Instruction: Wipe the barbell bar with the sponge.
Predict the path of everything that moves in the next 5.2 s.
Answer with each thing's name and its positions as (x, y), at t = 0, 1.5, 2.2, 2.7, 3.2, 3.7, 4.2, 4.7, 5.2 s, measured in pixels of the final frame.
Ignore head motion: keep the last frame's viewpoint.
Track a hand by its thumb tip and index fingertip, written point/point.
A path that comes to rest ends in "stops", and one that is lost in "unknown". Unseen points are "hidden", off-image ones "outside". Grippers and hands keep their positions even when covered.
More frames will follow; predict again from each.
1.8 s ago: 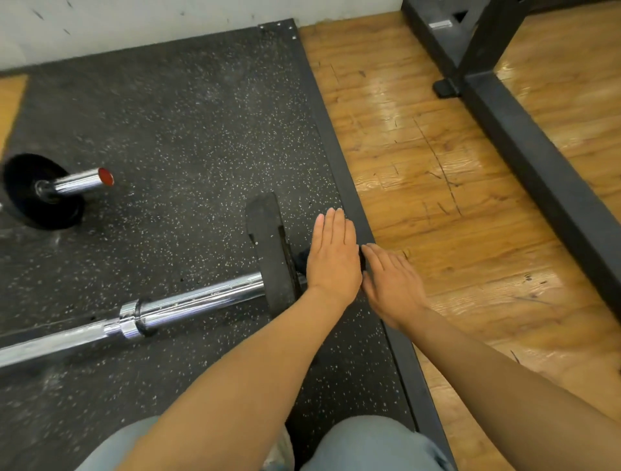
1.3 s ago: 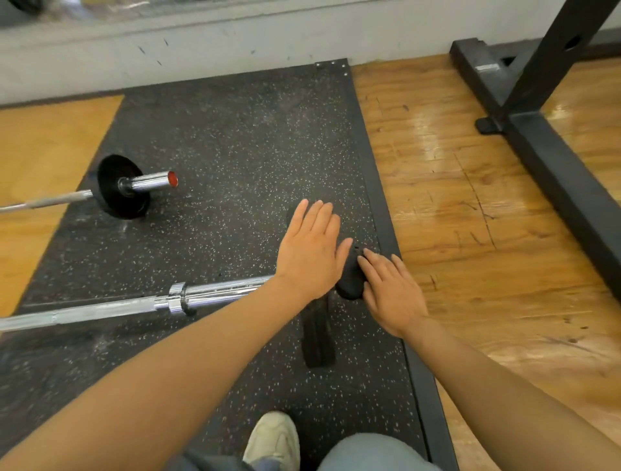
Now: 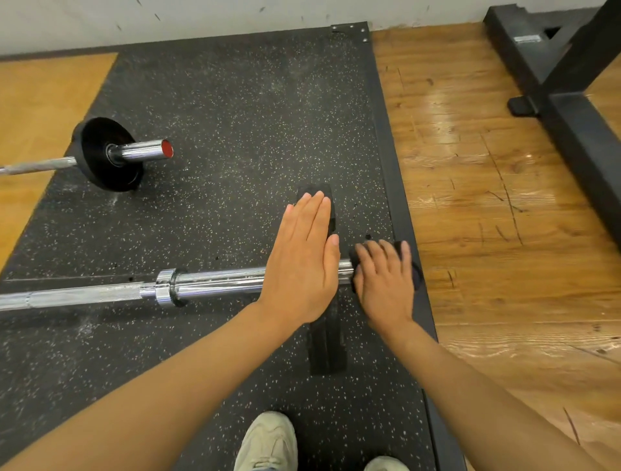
dark blue-gray sponge cloth: (384, 269) (379, 275) (392, 269) (395, 271) (403, 269) (385, 271) (397, 278) (407, 279) (258, 240)
left hand: (332, 232)/(322, 199) (337, 243)/(325, 207) (335, 238)/(330, 204) (333, 237)/(330, 204) (333, 235)/(328, 201) (333, 237)/(327, 202) (344, 239)/(329, 201) (288, 250)/(277, 219) (185, 268)/(181, 240)
right hand: (361, 262)/(363, 244) (353, 277)/(354, 251) (371, 266)/(376, 247) (376, 271)/(380, 245) (382, 272)/(381, 245) (368, 275)/(363, 246) (376, 279)/(368, 256) (378, 276)/(379, 244) (233, 242)/(237, 201)

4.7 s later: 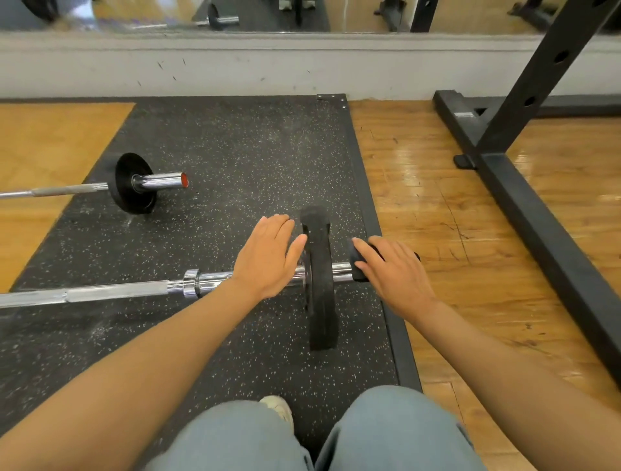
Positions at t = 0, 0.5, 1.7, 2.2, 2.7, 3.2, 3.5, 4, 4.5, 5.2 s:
dark blue-gray sponge cloth: (378, 261) (285, 226) (280, 274) (281, 274) (280, 272) (277, 271) (275, 273) (272, 275) (243, 280) (235, 279)
left hand: (301, 238)/(289, 224) (226, 252)/(216, 238) (213, 271)/(206, 262) (211, 271)/(208, 263) (210, 270)/(206, 262) (211, 268)/(209, 261) (227, 269)/(225, 256) (258, 282)/(257, 270) (243, 280)/(245, 267) (252, 277)/(244, 268)
right hand: (360, 258)/(360, 239) (271, 226)/(272, 204) (265, 276)/(275, 261) (268, 274)/(278, 262) (266, 273)/(276, 260) (257, 274)/(268, 258) (265, 284)/(269, 259) (274, 290)/(281, 267) (275, 295)/(281, 268) (276, 296)/(281, 269)

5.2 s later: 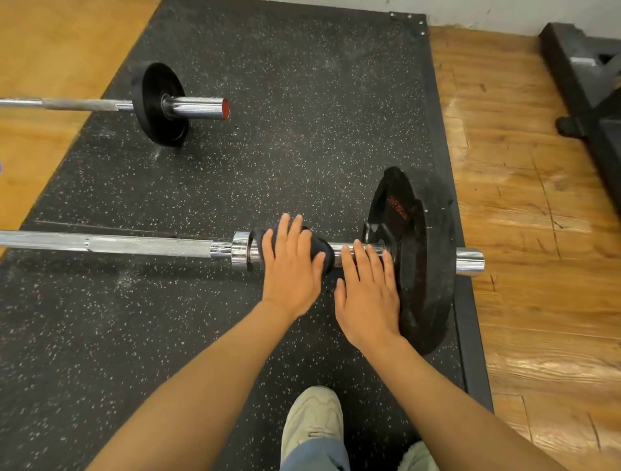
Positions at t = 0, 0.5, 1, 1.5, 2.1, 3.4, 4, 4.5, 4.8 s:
dark blue-gray sponge cloth: (294, 251) (308, 251) (306, 251) (317, 251) (304, 250) (251, 247) stops
left hand: (317, 252)/(304, 236) (323, 267)/(322, 236) (322, 264)/(319, 233) (336, 263)/(338, 233) (320, 261)/(315, 234) (263, 258)/(257, 241) (262, 232)/(260, 221) (259, 235)/(258, 222) (250, 218)/(255, 229)
right hand: (343, 279)/(354, 246) (344, 281)/(353, 245) (345, 282)/(354, 245) (352, 292)/(360, 247) (345, 273)/(355, 249) (325, 234)/(329, 231) (328, 233)/(329, 236) stops

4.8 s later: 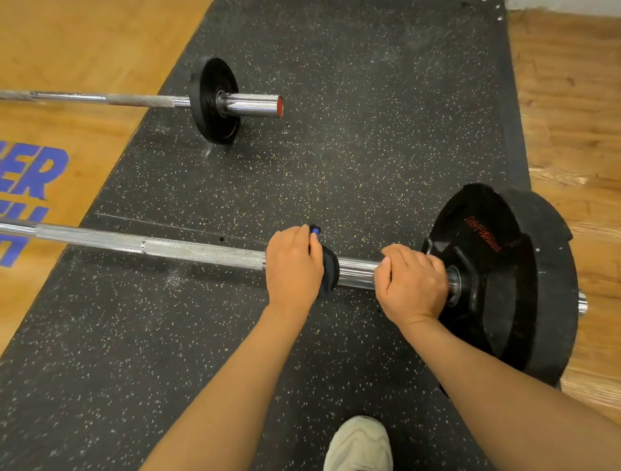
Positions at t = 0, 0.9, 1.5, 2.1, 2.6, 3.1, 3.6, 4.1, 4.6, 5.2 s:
dark blue-gray sponge cloth: (309, 260) (305, 267) (263, 255) (260, 260) (229, 258) (212, 252) (258, 253) (249, 256) (227, 256) (253, 254)
left hand: (307, 231)/(310, 243) (316, 259)/(314, 242) (275, 243)/(274, 234) (271, 248)/(265, 243) (244, 244)/(235, 240) (224, 239)/(217, 226) (257, 238)/(247, 218) (249, 236)/(250, 234) (220, 230)/(217, 237) (264, 240)/(251, 232)
right hand: (392, 254)/(390, 254) (391, 255)/(389, 255) (391, 255)/(388, 257) (392, 255)/(389, 257) (390, 257)/(387, 255) (367, 260)/(366, 236) (338, 267)/(330, 239) (336, 266)/(332, 247) stops

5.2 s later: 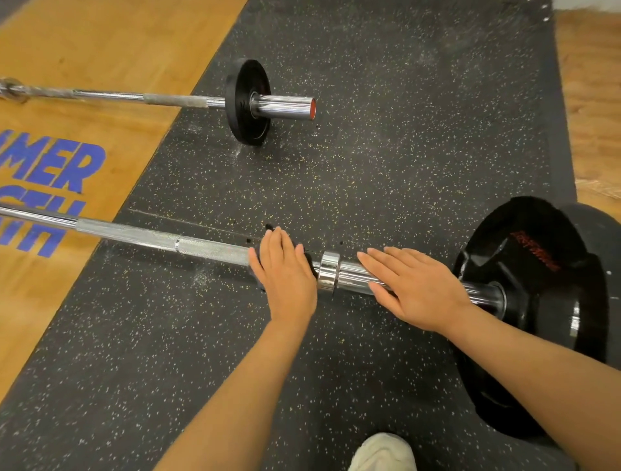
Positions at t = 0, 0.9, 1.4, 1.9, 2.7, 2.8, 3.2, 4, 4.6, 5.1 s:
dark blue-gray sponge cloth: (283, 259) (273, 257) (283, 258) (283, 259) (267, 261) (281, 262) (264, 260) (244, 252) (227, 254) (253, 260)
left hand: (296, 246)/(282, 236) (283, 247)/(269, 238) (296, 250)/(272, 232) (300, 257)/(279, 235) (278, 242)/(256, 234) (295, 246)/(272, 235) (285, 244)/(263, 235) (245, 236)/(228, 228) (231, 233)/(231, 238) (263, 245)/(262, 249)

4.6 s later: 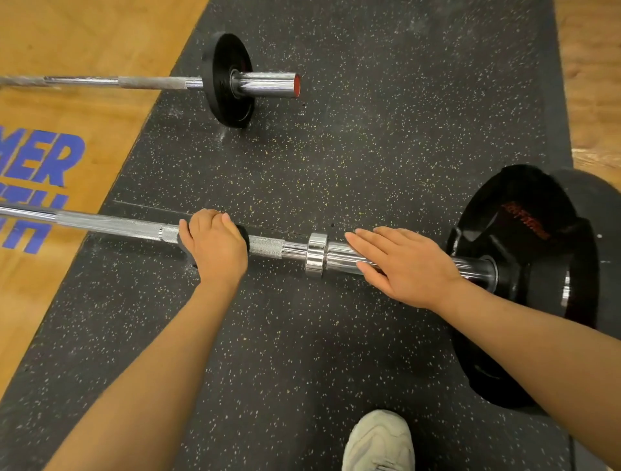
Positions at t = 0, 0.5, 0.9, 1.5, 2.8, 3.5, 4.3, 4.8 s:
dark blue-gray sponge cloth: (214, 242) (240, 247) (231, 239) (122, 241) outside (135, 217) (233, 244) (245, 240)
left hand: (216, 220)/(218, 225) (249, 231)/(250, 235) (243, 229)/(245, 234) (155, 198)/(154, 223) outside/(8, 82) (148, 191)/(161, 213) (256, 237)/(259, 223) (260, 228)/(252, 223)
right hand: (362, 260)/(353, 232) (361, 262)/(352, 236) (362, 260)/(352, 237) (363, 270)/(348, 248) (184, 159)/(223, 159) (264, 237)/(287, 217) (288, 237)/(302, 219) (289, 236)/(300, 221)

